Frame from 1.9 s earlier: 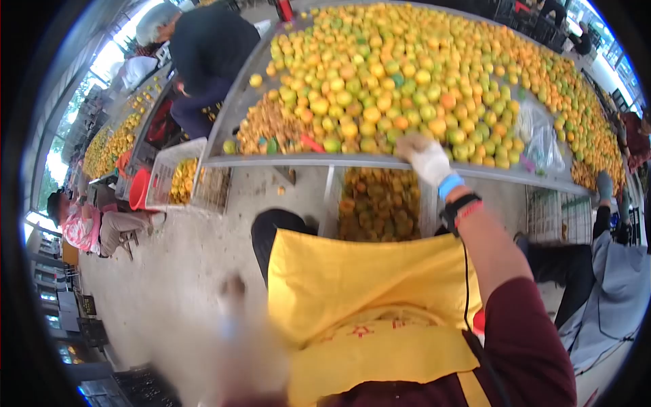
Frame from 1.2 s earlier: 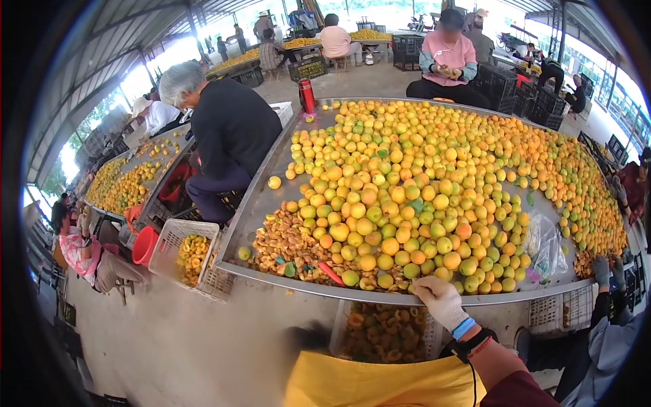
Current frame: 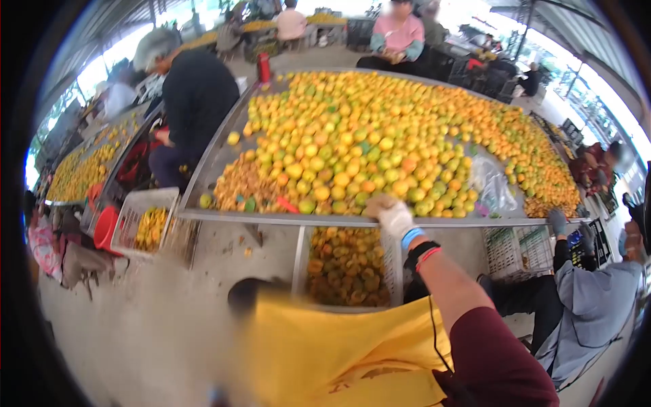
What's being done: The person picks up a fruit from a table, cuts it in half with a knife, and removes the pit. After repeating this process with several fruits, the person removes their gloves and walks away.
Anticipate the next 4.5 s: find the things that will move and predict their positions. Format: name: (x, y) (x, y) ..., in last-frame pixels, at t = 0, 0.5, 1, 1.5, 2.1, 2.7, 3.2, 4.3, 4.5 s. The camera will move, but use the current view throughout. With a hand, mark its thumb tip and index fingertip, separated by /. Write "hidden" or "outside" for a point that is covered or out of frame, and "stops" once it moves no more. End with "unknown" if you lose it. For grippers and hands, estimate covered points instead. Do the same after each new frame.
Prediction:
red-handled curved knife: (286, 205) (286, 205) (281, 199) (312, 154) (364, 176) (349, 180) (345, 189) (335, 193) (335, 190)
green apricot: (306, 206) (306, 206) (306, 206) (306, 206) (311, 202) (331, 194) (328, 202) (320, 204) (319, 205)
left hand: (219, 355)/(225, 359) (213, 191)/(230, 182) (223, 185)/(234, 180) (256, 178)/(268, 175) (317, 204)/(309, 191) (338, 195)/(338, 175) (338, 205)/(336, 190) (323, 186)/(326, 190) (306, 180)/(323, 186)
right hand: (370, 209)/(369, 204) (299, 189)/(298, 184) (288, 202)/(290, 200) (313, 159)/(311, 159) (361, 177)/(357, 184) (353, 180)/(346, 200) (343, 190)/(342, 204) (339, 191)/(334, 222) (344, 185)/(339, 219)

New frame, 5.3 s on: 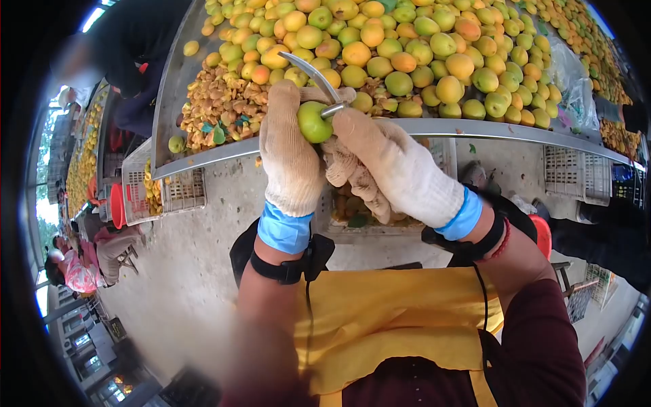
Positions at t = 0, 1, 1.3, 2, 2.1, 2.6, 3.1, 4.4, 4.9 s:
red-handled curved knife: (339, 106) (318, 138) (328, 117) (358, 105) (357, 101) (364, 104) (369, 107) (382, 100) (376, 108)
green apricot: (314, 121) (271, 109) (279, 83) (362, 65) (365, 59) (375, 52) (354, 76) (356, 79) (362, 85)
left hand: (311, 94)/(317, 95) (221, 94)/(310, 75) (239, 72)/(312, 51) (339, 73)/(354, 53) (334, 70)/(354, 55) (331, 52)/(379, 48) (332, 71)/(360, 64) (344, 72)/(366, 63) (327, 68)/(370, 69)
right hand: (344, 105)/(339, 172) (319, 148)/(330, 190) (329, 127)/(335, 181) (352, 128)/(362, 103) (355, 119)/(370, 111) (368, 111)/(378, 118) (356, 121)/(372, 105) (363, 114)/(374, 144) (359, 129)/(367, 137)

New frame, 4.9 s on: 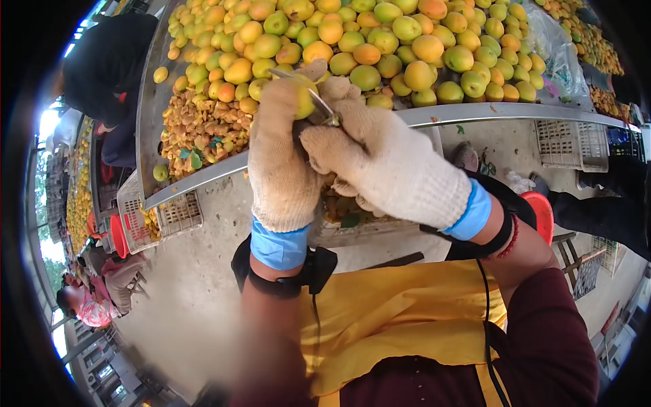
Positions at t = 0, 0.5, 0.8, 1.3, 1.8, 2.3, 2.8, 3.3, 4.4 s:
red-handled curved knife: (331, 115) (325, 119) (331, 120) (329, 120) (339, 119) (333, 115) (335, 118) (325, 111) (359, 91)
green apricot: (300, 98) (302, 96) (310, 102) (316, 108) (314, 102) (315, 98) (291, 92) (247, 79) (340, 122)
left hand: (268, 84)/(320, 73) (283, 85)/(321, 76) (279, 84)/(322, 79) (291, 90)/(326, 88) (291, 81)/(326, 82) (283, 83)/(318, 81) (309, 87)/(306, 76) (258, 67)/(269, 56) (377, 136)/(333, 77)
right hand: (313, 143)/(329, 145) (315, 134)/(333, 112) (322, 137)/(345, 117) (323, 135)/(347, 119) (337, 137)/(347, 111) (324, 132)/(338, 94) (324, 138)/(338, 127) (346, 116)/(341, 109) (333, 80)/(326, 98)

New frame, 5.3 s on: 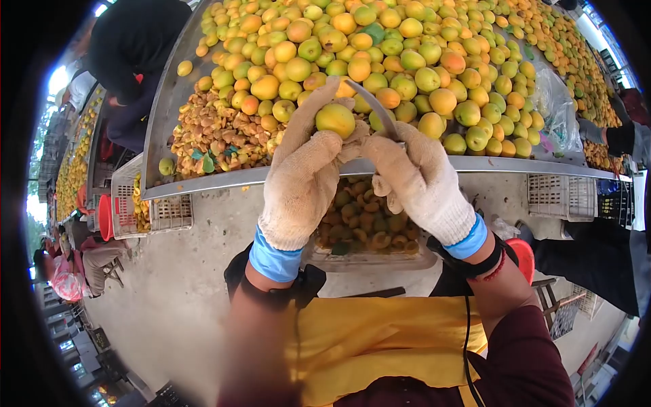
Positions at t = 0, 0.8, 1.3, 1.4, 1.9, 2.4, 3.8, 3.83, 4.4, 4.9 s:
red-handled curved knife: (395, 137) (380, 156) (376, 159) (371, 162) (363, 157) (369, 157) (359, 156) (357, 155) (368, 152) (370, 154)
green apricot: (335, 121) (332, 122) (343, 128) (350, 134) (341, 131) (347, 131) (341, 138) (341, 137) (328, 114) (335, 115)
left hand: (334, 138)/(337, 87) (333, 137)/(325, 91) (347, 130)/(350, 116) (341, 128)/(351, 115) (318, 116)/(353, 112) (328, 121)/(354, 109) (324, 120)/(362, 120) (323, 119)/(359, 120) (325, 110)/(361, 104) (335, 109)/(350, 103)
right hand: (373, 146)/(369, 154) (364, 169)/(379, 161) (353, 170)/(365, 153) (349, 171)/(366, 151) (347, 172)/(359, 138) (350, 167)/(365, 160) (344, 176)/(356, 195) (344, 173)/(358, 191) (346, 180)/(352, 203) (356, 167)/(367, 143)

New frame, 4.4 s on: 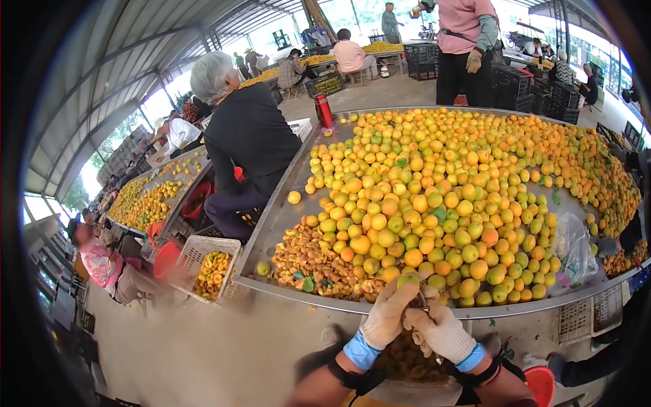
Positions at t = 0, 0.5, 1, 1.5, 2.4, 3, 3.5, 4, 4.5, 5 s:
red-handled curved knife: (424, 304) (425, 305) (419, 305) (417, 302) (447, 282) (459, 287) (458, 292) (470, 306) (464, 305) (478, 284)
green apricot: (408, 282) (410, 281) (410, 288) (410, 286) (426, 285) (437, 295) (410, 295) (432, 309) (441, 314) (443, 314)
apricot half without pit: hidden hidden hidden hidden (412, 290) (409, 330) hidden hidden hidden hidden
left hand: (408, 281)/(425, 277) (411, 279)/(419, 275) (406, 279)/(419, 276) (406, 279)/(420, 277) (420, 292)/(428, 279) (408, 318)/(408, 295) (412, 298)/(416, 278) (432, 312)/(442, 296) (442, 318)/(446, 302) (442, 325)/(450, 308)
right hand: (410, 317)/(411, 330) (415, 312)/(424, 298) (409, 313)/(421, 296) (407, 308)/(420, 297) (433, 282)/(434, 286) (445, 287)/(441, 301) (458, 275)/(441, 278) (498, 258)/(477, 265) (492, 259)/(481, 255) (497, 254)/(482, 260)

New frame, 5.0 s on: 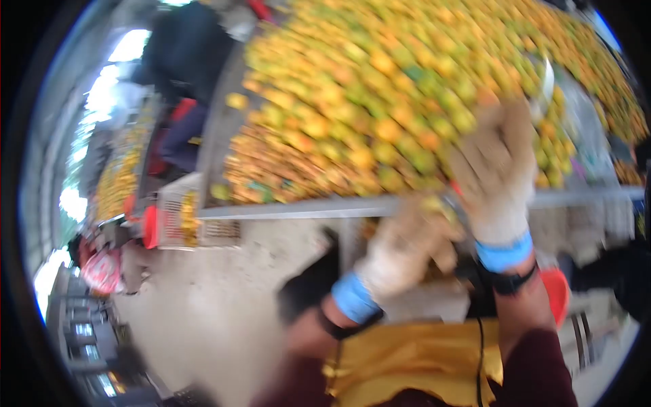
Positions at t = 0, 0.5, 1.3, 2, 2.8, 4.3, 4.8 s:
red-handled curved knife: (488, 158) (497, 138) (474, 155) (445, 151) (475, 121) (452, 125) (458, 119)
green apricot: (437, 208) hidden hidden hidden (413, 198) hidden (403, 189)
left hand: (439, 227)/(446, 198) (424, 195)/(431, 185) (407, 180)/(427, 182) (404, 185)/(425, 195) (395, 163)/(417, 177) (398, 186)/(399, 163) (396, 167)/(407, 171)
right hand: (513, 109)/(491, 115) (469, 111)/(462, 147) (421, 156)/(428, 166) (405, 157)/(404, 145) (457, 101)/(449, 137) (426, 131)/(410, 132) (436, 89)/(429, 126)

